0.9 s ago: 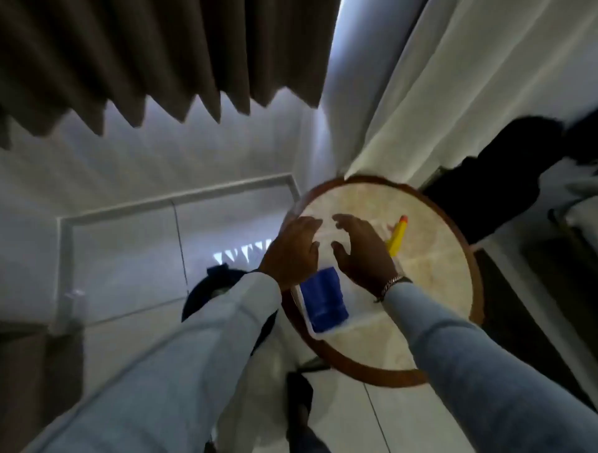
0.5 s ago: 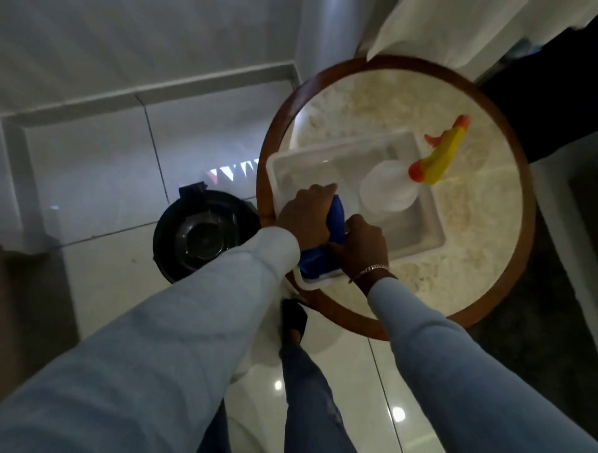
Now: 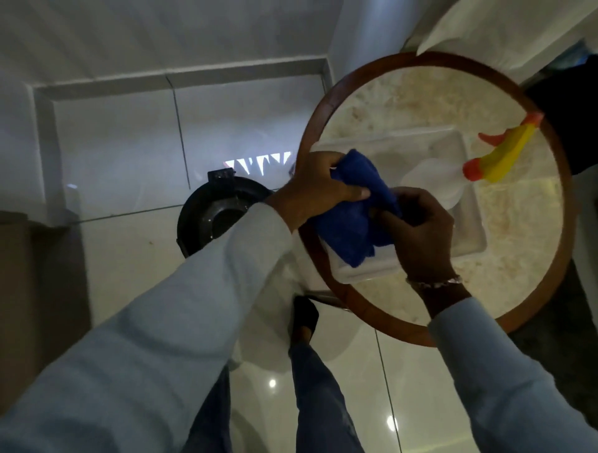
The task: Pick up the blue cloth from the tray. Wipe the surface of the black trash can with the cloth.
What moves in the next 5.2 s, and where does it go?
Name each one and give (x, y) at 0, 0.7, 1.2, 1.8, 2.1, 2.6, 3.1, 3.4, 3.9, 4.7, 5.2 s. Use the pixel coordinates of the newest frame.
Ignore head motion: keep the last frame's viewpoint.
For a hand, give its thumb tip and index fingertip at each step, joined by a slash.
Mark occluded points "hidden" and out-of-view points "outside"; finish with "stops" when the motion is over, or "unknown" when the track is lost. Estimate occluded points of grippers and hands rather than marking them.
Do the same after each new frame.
blue cloth: (355, 207) (242, 227) (242, 221) (244, 222) (238, 228) (239, 227) (241, 231) (229, 233) (226, 239) (223, 239) (203, 223)
left hand: (364, 191)/(353, 170) (210, 238)/(181, 199) (219, 261)/(208, 204) (220, 260)/(209, 204) (220, 259)/(209, 203) (220, 260)/(208, 203) (220, 259)/(208, 203) (220, 257)/(208, 203) (238, 257)/(219, 212) (230, 257)/(224, 233) (213, 220)/(201, 204)
right hand: (377, 212)/(385, 196) (258, 217)/(260, 206) (230, 235)/(240, 213) (238, 229)/(250, 207) (223, 243)/(231, 219) (228, 240)/(237, 218) (234, 240)/(241, 220) (220, 247)/(226, 225) (262, 197)/(265, 182) (250, 195)/(255, 183) (250, 196)/(256, 183)

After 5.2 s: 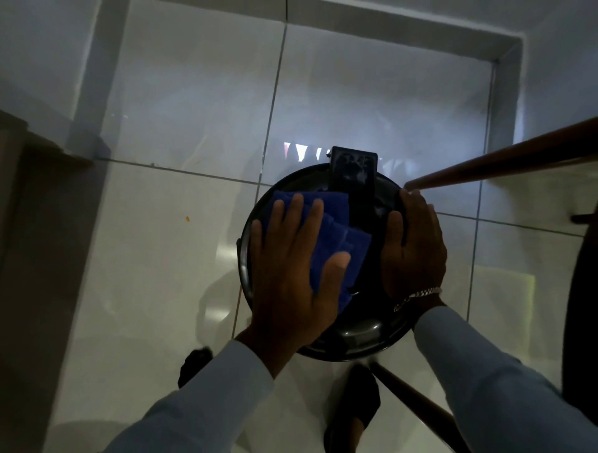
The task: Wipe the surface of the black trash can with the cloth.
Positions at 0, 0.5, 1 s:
blue cloth: (318, 248) (313, 271) (301, 276)
left hand: (341, 248)/(312, 201) (340, 269)/(343, 218) (316, 278)/(327, 227)

